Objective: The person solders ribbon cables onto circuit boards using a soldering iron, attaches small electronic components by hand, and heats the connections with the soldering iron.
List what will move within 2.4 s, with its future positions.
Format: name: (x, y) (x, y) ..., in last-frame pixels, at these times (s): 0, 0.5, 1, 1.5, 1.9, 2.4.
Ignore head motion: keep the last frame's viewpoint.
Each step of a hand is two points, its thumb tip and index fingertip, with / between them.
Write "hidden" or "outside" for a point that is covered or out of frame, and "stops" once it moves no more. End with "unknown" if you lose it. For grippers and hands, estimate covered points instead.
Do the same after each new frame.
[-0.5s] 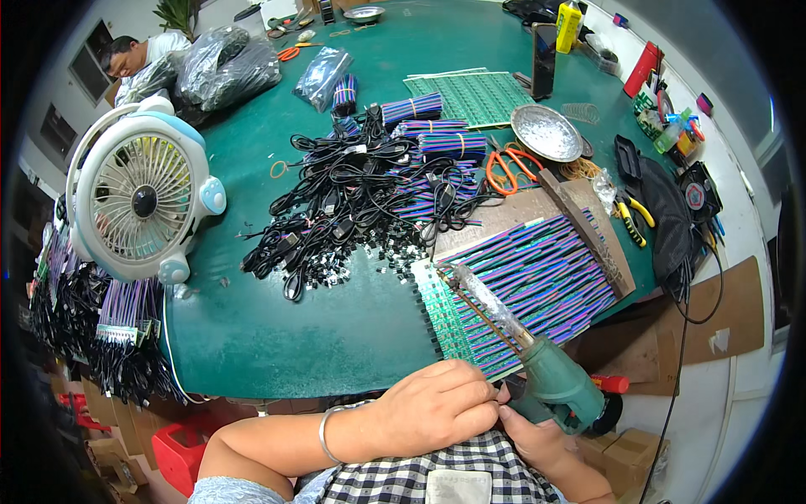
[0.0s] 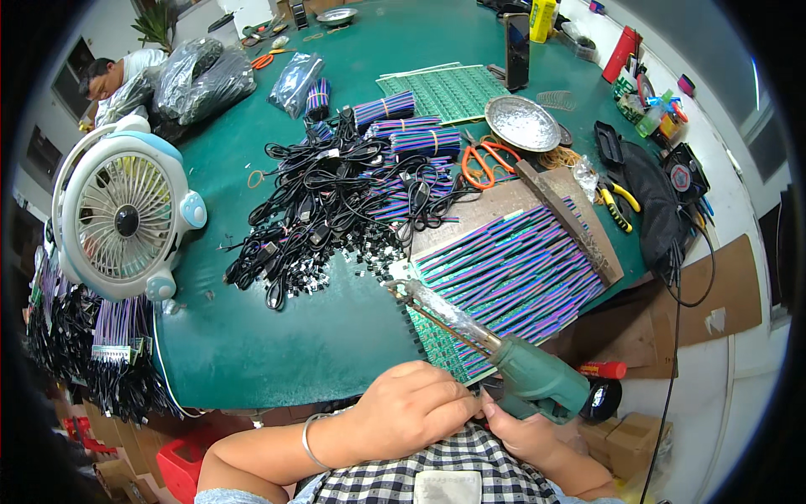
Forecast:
green soldering iron gun: (519, 362) (568, 417) (543, 432) (533, 432) (535, 434) (547, 431)
left hand: (463, 419)/(472, 403) (416, 389)/(419, 385) (423, 381)/(419, 384) stops
right hand: (482, 405)/(480, 404) (547, 446)/(542, 425) (528, 455)/(530, 437) (524, 455)/(526, 438) (525, 455)/(524, 440) (533, 453)/(532, 434)

